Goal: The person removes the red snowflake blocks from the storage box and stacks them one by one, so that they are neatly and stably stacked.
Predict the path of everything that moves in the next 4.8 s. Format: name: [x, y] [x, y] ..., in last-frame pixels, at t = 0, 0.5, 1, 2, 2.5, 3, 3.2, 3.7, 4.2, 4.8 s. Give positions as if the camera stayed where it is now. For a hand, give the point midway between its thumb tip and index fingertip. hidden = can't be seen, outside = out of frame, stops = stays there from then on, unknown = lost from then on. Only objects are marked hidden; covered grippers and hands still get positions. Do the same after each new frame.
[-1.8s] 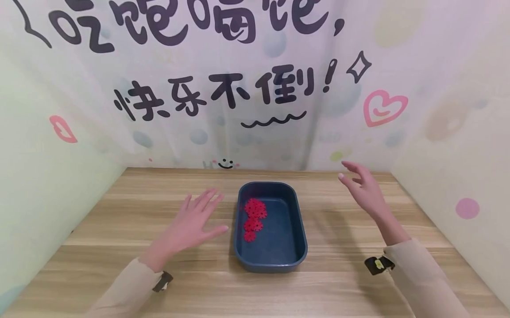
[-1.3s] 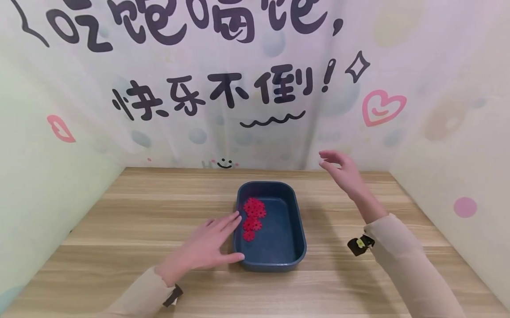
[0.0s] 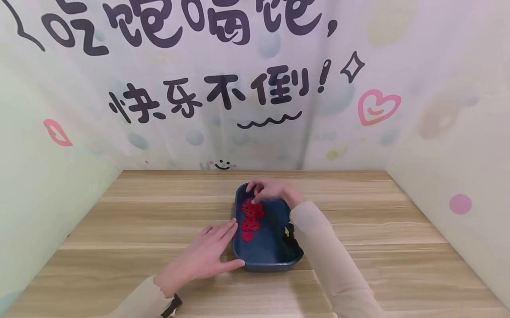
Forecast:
red snowflake block: hidden hidden hidden [247, 217] [247, 216] [248, 217] [248, 216] [248, 211] [256, 194] [278, 189]
right hand: [249, 196] [248, 210] [250, 211] [245, 216] [244, 216] [245, 218] [245, 217] [245, 212] [253, 197] [275, 193]

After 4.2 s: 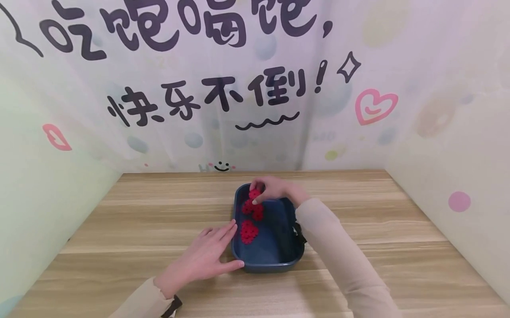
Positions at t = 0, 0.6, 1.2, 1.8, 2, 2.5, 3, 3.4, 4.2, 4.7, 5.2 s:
red snowflake block: [254, 194] [276, 189] [299, 194] [310, 210] [313, 217] [313, 223] stops
right hand: [252, 197] [273, 193] [297, 196] [308, 213] [310, 219] [311, 224] [309, 209] [296, 189] [259, 181] [247, 194] [248, 204]

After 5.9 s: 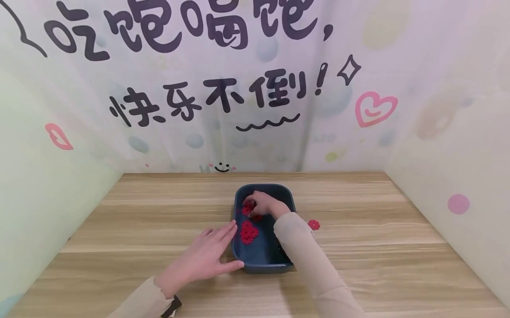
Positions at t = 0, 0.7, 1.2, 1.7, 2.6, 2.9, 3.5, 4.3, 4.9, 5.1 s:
red snowflake block: [246, 210] [247, 211] [248, 212] [252, 204] [264, 198] [270, 200] [288, 201] [315, 213] [317, 223] [317, 224]
right hand: [245, 210] [244, 211] [245, 212] [251, 204] [263, 201] [268, 201] [286, 203] [313, 215] [316, 226] [315, 227]

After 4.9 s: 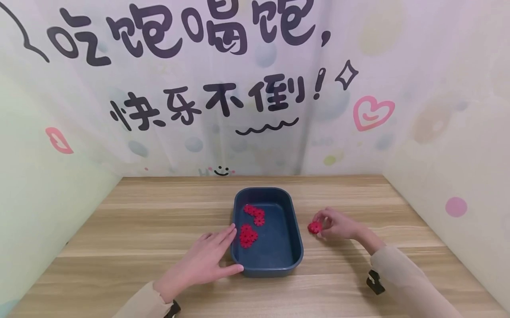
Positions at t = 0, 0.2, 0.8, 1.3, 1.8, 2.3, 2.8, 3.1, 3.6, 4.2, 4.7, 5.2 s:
right hand: [315, 229] [314, 230] [313, 229] [313, 229] [312, 229] [312, 228] [316, 217] [310, 207] [284, 185] [260, 185] [254, 207] [257, 220]

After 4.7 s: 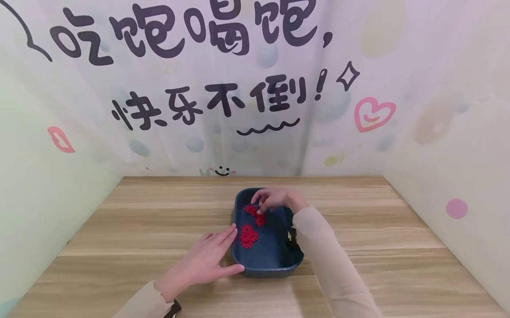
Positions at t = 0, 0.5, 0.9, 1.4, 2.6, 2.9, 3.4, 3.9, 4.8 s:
red snowflake block: [260, 222] [260, 222] [261, 221] [261, 221] [258, 219] [256, 211] [265, 201] [281, 203] [311, 213]
right hand: [255, 207] [258, 220] [260, 221] [260, 221] [257, 220] [255, 213] [263, 204] [279, 206] [309, 214]

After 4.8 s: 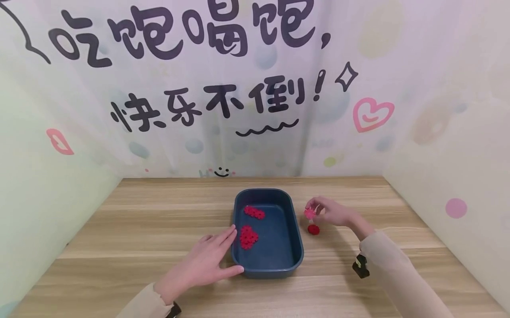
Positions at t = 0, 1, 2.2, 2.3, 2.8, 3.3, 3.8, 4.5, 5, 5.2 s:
red snowflake block: [310, 214] [313, 227] [313, 227] [313, 227] [313, 227] [313, 229] [313, 229] hidden hidden hidden
right hand: [308, 214] [312, 230] [311, 230] [311, 230] [311, 230] [315, 211] [298, 185] [256, 187] [255, 203] [257, 207]

